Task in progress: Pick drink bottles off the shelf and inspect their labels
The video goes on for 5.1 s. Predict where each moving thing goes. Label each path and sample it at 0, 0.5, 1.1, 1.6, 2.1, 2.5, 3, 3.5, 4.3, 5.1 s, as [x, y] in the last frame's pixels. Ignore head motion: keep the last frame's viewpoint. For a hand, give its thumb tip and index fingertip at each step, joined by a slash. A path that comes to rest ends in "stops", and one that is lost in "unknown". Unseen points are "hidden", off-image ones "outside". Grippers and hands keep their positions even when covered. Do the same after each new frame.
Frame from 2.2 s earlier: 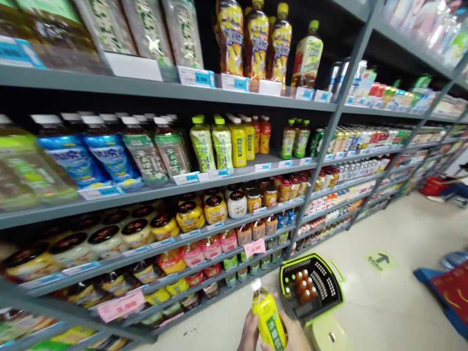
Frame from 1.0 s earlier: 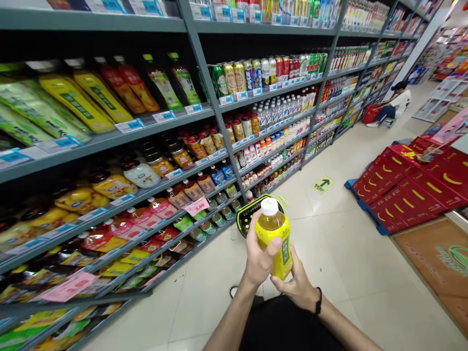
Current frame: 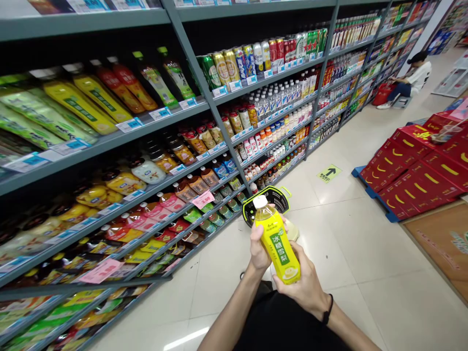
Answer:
yellow drink bottle with white cap: [277, 243] [278, 251] [281, 255] [277, 258] [255, 256] [248, 255] [246, 258] [252, 249] [256, 254] [256, 253]
left hand: [262, 225]/[273, 206] [270, 243]/[275, 217] [277, 259]/[280, 231] [269, 255]/[274, 219] [225, 239]/[245, 212] [219, 249]/[240, 213] [221, 257]/[242, 224] [223, 237]/[242, 214] [218, 228]/[243, 218] [240, 244]/[251, 232]
right hand: [277, 275]/[285, 243] [275, 285]/[280, 253] [275, 287]/[281, 260] [272, 294]/[280, 262] [269, 303]/[272, 255] [266, 293]/[265, 255] [263, 297]/[264, 257] [266, 297]/[268, 254] [281, 272]/[261, 259] [269, 274]/[268, 245]

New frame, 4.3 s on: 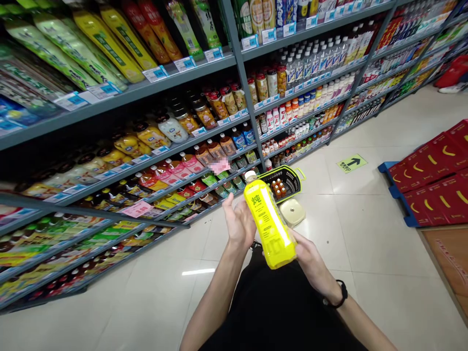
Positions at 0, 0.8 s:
left hand: [235, 190]/[259, 187] [255, 209]/[266, 201]
right hand: [293, 244]/[272, 229] [275, 244]/[280, 218]

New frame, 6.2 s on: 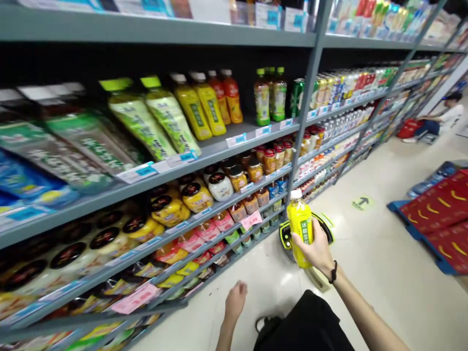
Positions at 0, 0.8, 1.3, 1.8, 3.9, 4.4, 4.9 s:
yellow drink bottle with white cap: [301, 230] [380, 249] [406, 266] [420, 267] [418, 263] [415, 264] [419, 265]
left hand: [252, 273]/[250, 280] [375, 233]/[368, 228] [440, 260]/[398, 230] [460, 267]/[418, 237] [386, 240]/[374, 235] [377, 240]/[368, 235] [389, 241]/[376, 233]
right hand: [294, 233]/[302, 221] [406, 259]/[382, 267] [432, 292]/[398, 273] [434, 302]/[423, 272] [458, 269]/[434, 290] [440, 301]/[465, 266] [439, 302]/[465, 272]

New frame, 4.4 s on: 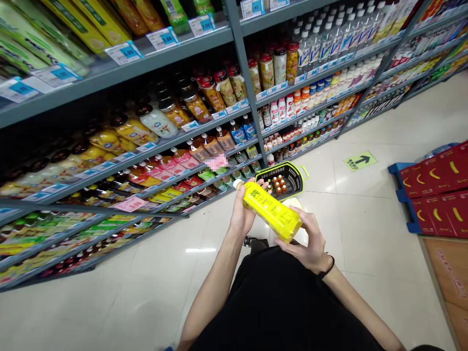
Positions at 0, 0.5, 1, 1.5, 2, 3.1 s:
yellow drink bottle with white cap: [270, 210] [270, 210] [268, 212] [266, 217] [274, 219] [277, 216]
left hand: [244, 184]/[255, 180] [244, 185]/[254, 179] [235, 185]/[248, 182] [237, 189]/[247, 184] [258, 195]/[269, 199] [274, 214]/[272, 207]
right hand: [278, 240]/[300, 216] [282, 240]/[298, 221] [280, 241]/[296, 219] [292, 217]/[278, 226] [295, 217]/[265, 241] [286, 225]/[285, 210]

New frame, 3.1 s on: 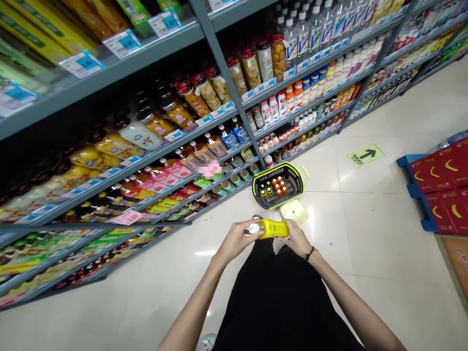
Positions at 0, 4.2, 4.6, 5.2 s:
yellow drink bottle with white cap: [62, 24] [233, 204] [258, 224] [296, 223]
right hand: [282, 237]/[281, 220] [208, 193]/[228, 186] [247, 236]/[269, 215] [286, 290]/[301, 248]

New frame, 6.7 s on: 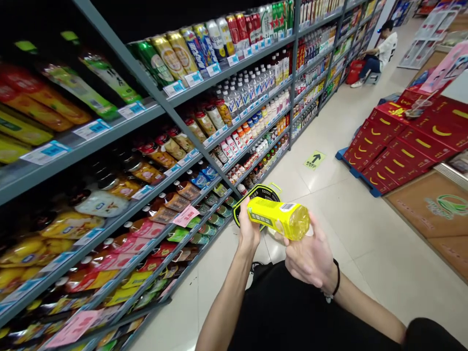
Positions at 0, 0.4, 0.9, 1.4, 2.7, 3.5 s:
yellow drink bottle with white cap: [276, 216] [273, 216] [262, 218] [259, 227] [261, 227] [248, 219]
left hand: [249, 195]/[255, 202] [256, 200]/[263, 203] [229, 189]/[252, 182] [226, 194]/[246, 185] [239, 201]/[244, 203] [248, 223]/[246, 218]
right hand: [306, 210]/[285, 245] [294, 211]/[274, 245] [275, 246]/[287, 226] [286, 253]/[275, 247] [289, 228]/[274, 246] [280, 238]/[281, 233]

